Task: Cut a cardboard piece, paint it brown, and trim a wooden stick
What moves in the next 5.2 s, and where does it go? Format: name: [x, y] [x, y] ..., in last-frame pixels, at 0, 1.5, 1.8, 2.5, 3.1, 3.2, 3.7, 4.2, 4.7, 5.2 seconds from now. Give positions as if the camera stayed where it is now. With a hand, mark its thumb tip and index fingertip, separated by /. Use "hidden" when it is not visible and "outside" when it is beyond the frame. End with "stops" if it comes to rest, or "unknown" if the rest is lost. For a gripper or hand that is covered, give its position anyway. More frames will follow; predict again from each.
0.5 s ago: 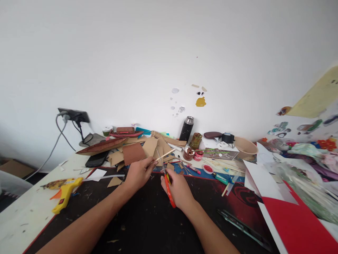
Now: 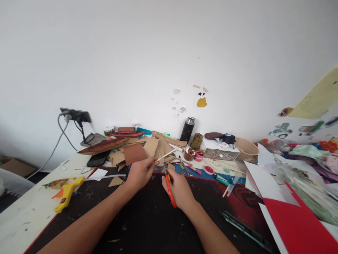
scissors with red and yellow handles: [168, 184] [168, 184] [169, 184] [168, 183] [167, 180] [167, 180] [167, 180] [178, 170] [183, 166] [187, 165]
thin wooden stick: [164, 156] [164, 156] [165, 156] [165, 156] [164, 156] [164, 156] [164, 155] [162, 150] [174, 167] [173, 163]
left hand: [157, 162]/[157, 165] [156, 162]/[157, 165] [156, 162]/[157, 165] [156, 163]/[157, 161] [156, 161]/[155, 165] [156, 161]/[155, 165] [157, 159]/[156, 163] [157, 156]/[154, 165] [168, 174]/[167, 178] [163, 163]/[161, 168]
right hand: [163, 178]/[161, 176] [163, 179]/[161, 174] [164, 180]/[160, 174] [163, 179]/[161, 175] [164, 178]/[161, 175] [163, 179]/[161, 176] [161, 178]/[161, 174] [173, 165]/[171, 164] [179, 161]/[175, 161] [185, 159]/[182, 160]

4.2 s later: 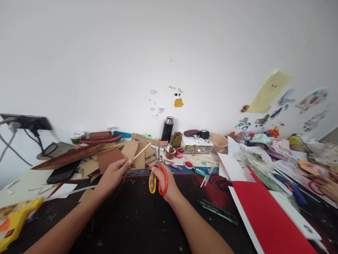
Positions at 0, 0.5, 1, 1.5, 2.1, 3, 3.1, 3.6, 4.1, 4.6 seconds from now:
scissors with red and yellow handles: [158, 170] [162, 165] [167, 163] [165, 164] [151, 177] [139, 194] [138, 195] [136, 203] stops
thin wooden stick: [140, 152] [154, 167] [153, 164] [154, 165] [131, 143] [137, 148] [138, 148] [139, 150] [150, 166] [145, 173]
left hand: [134, 159]/[133, 168] [147, 175]/[148, 179] [141, 165]/[141, 171] [144, 172]/[142, 179] [122, 156]/[124, 162] [128, 159]/[129, 165] [128, 159]/[129, 165] [129, 159]/[130, 165] [141, 173]/[138, 176] [143, 178]/[140, 180]
right hand: [152, 166]/[150, 165] [158, 161]/[155, 161] [164, 158]/[162, 159] [161, 160]/[159, 161] [141, 176]/[140, 177] [137, 200]/[137, 188] [138, 201]/[137, 190] [137, 198]/[134, 190] [145, 176]/[143, 172] [146, 176]/[144, 173]

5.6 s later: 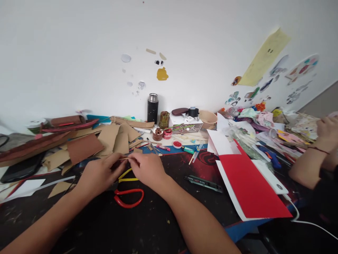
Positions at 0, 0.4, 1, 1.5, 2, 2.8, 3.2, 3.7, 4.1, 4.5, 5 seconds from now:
thin wooden stick: [128, 159] [127, 156] [128, 157] [131, 143] [143, 147] [140, 146] [139, 145] [132, 140] [121, 141] [122, 141] [128, 143]
left hand: [126, 162]/[125, 161] [126, 157]/[128, 156] [129, 158]/[126, 160] [116, 148]/[110, 149] [130, 157]/[130, 158] [132, 159]/[130, 165] [133, 159]/[130, 166] [129, 155]/[128, 162] [122, 151]/[124, 153] [123, 153]/[124, 156] [128, 157]/[130, 158]
right hand: [130, 160]/[128, 158] [128, 156]/[126, 157] [129, 159]/[126, 160] [129, 154]/[127, 156] [138, 144]/[135, 149] [138, 144]/[133, 147] [133, 148]/[127, 151] [127, 155]/[124, 155] [128, 154]/[127, 155] [126, 154]/[126, 156] [125, 154]/[126, 160]

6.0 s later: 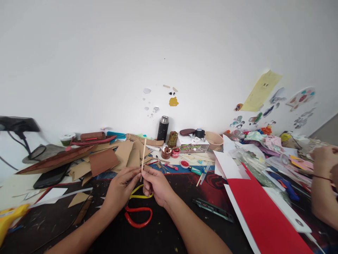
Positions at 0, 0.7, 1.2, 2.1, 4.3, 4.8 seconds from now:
thin wooden stick: [144, 159] [144, 156] [145, 156] [142, 159] [133, 164] [144, 157]
long brown cardboard boat hull: [57, 160] [57, 160] [57, 160] [62, 157] [120, 162] [129, 162]
left hand: [141, 175]/[144, 172] [141, 179]/[146, 169] [143, 181]/[147, 167] [70, 155]/[62, 135] [117, 173]/[119, 160] [135, 169]/[129, 160]
right hand: [141, 170]/[142, 176] [144, 169]/[144, 175] [144, 168]/[145, 174] [144, 169]/[142, 174] [137, 174]/[135, 180] [145, 168]/[140, 172]

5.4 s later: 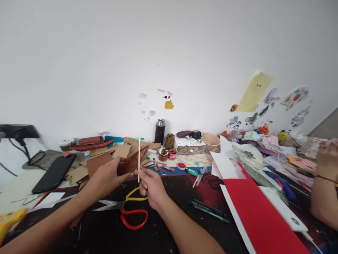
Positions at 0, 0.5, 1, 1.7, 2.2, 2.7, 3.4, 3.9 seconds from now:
left hand: [133, 172]/[126, 162] [131, 175]/[125, 165] [131, 175]/[125, 167] stops

